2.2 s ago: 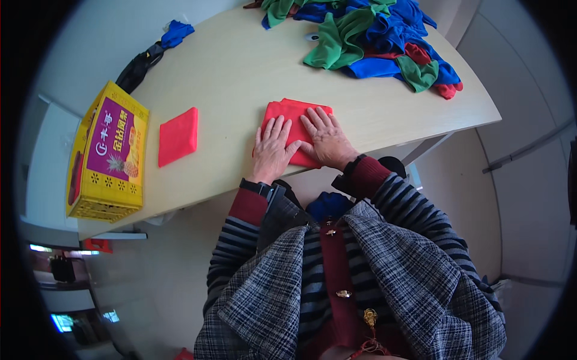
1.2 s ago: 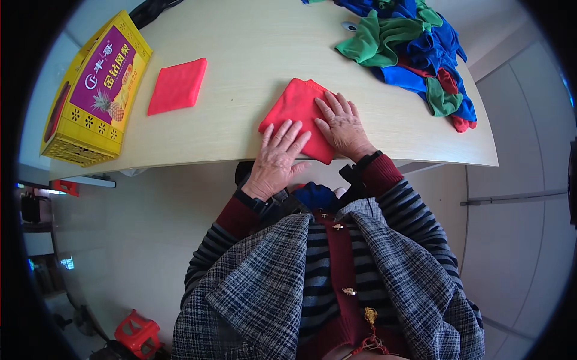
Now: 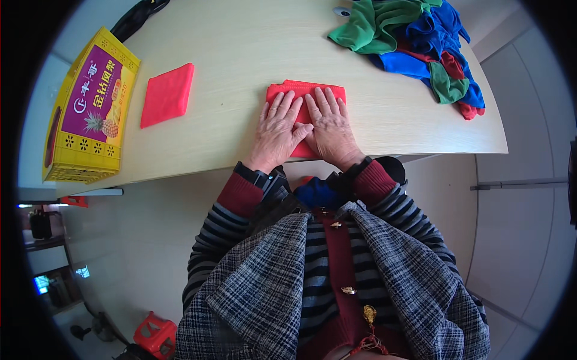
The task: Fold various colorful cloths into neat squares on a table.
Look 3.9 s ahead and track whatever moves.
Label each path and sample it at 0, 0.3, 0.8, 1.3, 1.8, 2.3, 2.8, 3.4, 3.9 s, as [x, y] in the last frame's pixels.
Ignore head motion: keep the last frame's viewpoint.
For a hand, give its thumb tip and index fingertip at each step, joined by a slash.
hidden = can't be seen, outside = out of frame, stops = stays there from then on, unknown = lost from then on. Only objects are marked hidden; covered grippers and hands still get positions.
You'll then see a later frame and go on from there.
folded red cloth: [305, 119] [304, 118] [302, 119] [304, 118] [304, 119] [306, 120] [279, 135] [174, 130] [159, 93]

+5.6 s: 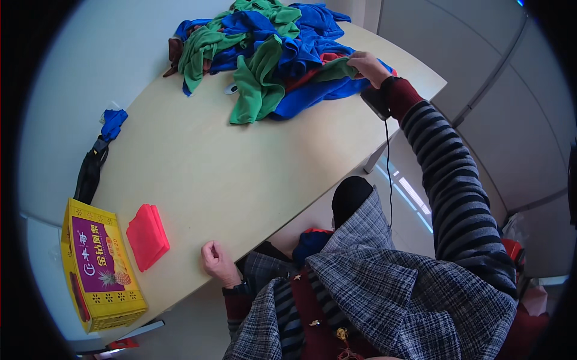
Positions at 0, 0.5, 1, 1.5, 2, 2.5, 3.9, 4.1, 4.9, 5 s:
green cloth: [337, 69] [326, 45] [236, 181] [231, 203] [189, 162] [229, 194] [231, 193] [225, 197] [221, 210] [220, 209]
left hand: [215, 243]/[215, 245] [219, 240]/[219, 241] [207, 211]/[194, 195] [153, 208]/[150, 203] [152, 222]/[144, 218] [238, 250]/[233, 246] [238, 251]/[232, 248] [237, 250]/[231, 245] [245, 240]/[238, 240] [245, 240]/[238, 239]
right hand: [347, 64]/[345, 66] outside [238, 63]/[212, 75] [298, 80]/[290, 77] [264, 81]/[261, 78] [385, 211]/[381, 211] [447, 221]/[449, 221] [432, 182]/[431, 182] [254, 237]/[252, 232] [253, 234]/[252, 232]

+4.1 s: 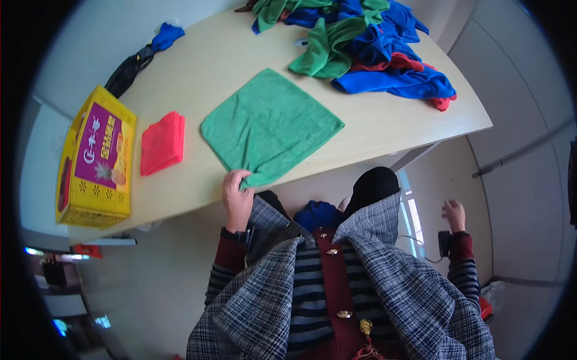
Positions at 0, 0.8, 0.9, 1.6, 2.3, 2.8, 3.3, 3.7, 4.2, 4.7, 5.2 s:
green cloth: [270, 125] [267, 129] [267, 129] [268, 128] [266, 129] [263, 129] [266, 128] [274, 127] [289, 136] [295, 135] [298, 137]
left hand: [254, 182]/[251, 175] [270, 173]/[263, 168] [270, 173]/[263, 168] [270, 176]/[265, 172] [271, 172]/[264, 167] [273, 173]/[269, 166] [229, 165]/[226, 161] [223, 162]/[220, 159] [235, 155]/[230, 148] [245, 166]/[244, 160] [250, 162]/[246, 159]
right hand: [450, 207]/[449, 207] [280, 172]/[279, 168] [280, 170]/[279, 168] [285, 161]/[283, 162] [280, 165]/[278, 161] [291, 168]/[286, 160] [330, 130]/[325, 121] [355, 107]/[349, 103] [369, 109]/[365, 106] [374, 121]/[369, 118] [374, 125]/[370, 123]

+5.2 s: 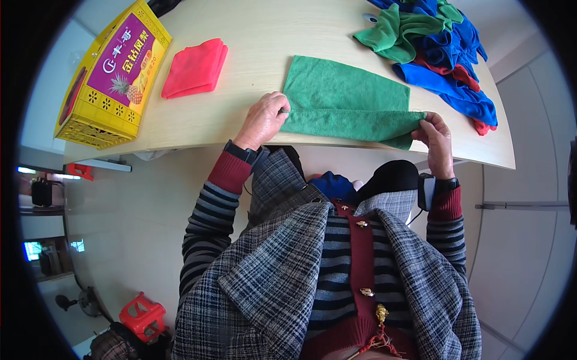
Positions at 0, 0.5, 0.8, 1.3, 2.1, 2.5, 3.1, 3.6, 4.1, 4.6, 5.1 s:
green cloth: [347, 103] [348, 101] [349, 100] [355, 48] outside [310, 78] [309, 96] [311, 97] [311, 97] [311, 93] [311, 99]
left hand: [286, 112]/[284, 108] [290, 112]/[287, 108] [287, 104]/[282, 102] [202, 7]/[198, 6] [204, 12]/[202, 7] [240, 127]/[241, 121] [260, 118]/[257, 101] [264, 121]/[257, 90] [280, 100]/[273, 72] [269, 144]/[267, 108] [247, 151]/[249, 133]
right hand: [423, 119]/[419, 116] [418, 118]/[414, 115] [424, 113]/[420, 110] [489, 47]/[480, 37] [422, 16]/[418, 10] [381, 120]/[378, 117] [342, 122]/[342, 105] [355, 89]/[361, 70] [345, 70]/[355, 54] [348, 147]/[349, 111] [375, 154]/[364, 132]

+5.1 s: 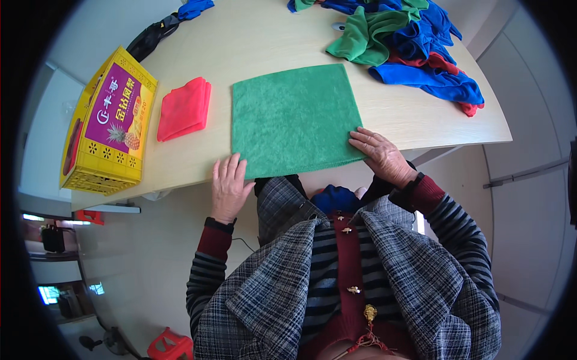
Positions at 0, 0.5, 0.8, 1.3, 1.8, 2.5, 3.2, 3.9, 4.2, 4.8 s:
green cloth: [296, 120] [293, 119] [295, 134] [299, 116] [297, 115] [301, 125] [305, 124] [300, 123] stops
left hand: [246, 180]/[244, 162] [241, 174]/[242, 163] [233, 179]/[232, 173] [242, 109]/[242, 110] [239, 132]/[230, 121] [242, 152]/[231, 137] [294, 144]/[287, 123] [269, 132]/[258, 113] [271, 131]/[260, 112] [246, 133]/[237, 130]
right hand: [367, 160]/[353, 141] [372, 150]/[357, 139] [378, 158]/[366, 152] [349, 93]/[352, 100] [358, 110]/[362, 102] [368, 126]/[369, 115] [304, 142]/[310, 118] [328, 116]/[336, 93] [323, 117]/[332, 95] [297, 130]/[301, 106]

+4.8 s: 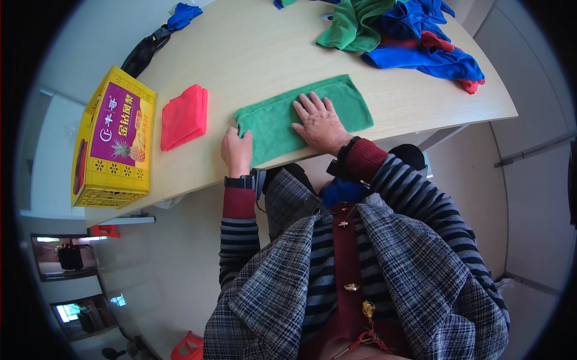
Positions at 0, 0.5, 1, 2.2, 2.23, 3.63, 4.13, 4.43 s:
green cloth: [298, 120] [286, 122] [315, 110] [317, 114] [317, 114] [314, 115] [315, 115] [311, 111]
left hand: [246, 134]/[237, 132] [233, 127]/[237, 119] [298, 80]/[284, 63] [306, 136]/[299, 115] [306, 135]/[300, 114] unknown
right hand: [294, 126]/[296, 102] [282, 137]/[281, 114] [306, 165]/[300, 144] [351, 102]/[354, 99] [349, 100]/[351, 97] [323, 88]/[322, 86] [334, 88]/[330, 84] [309, 112]/[311, 95]

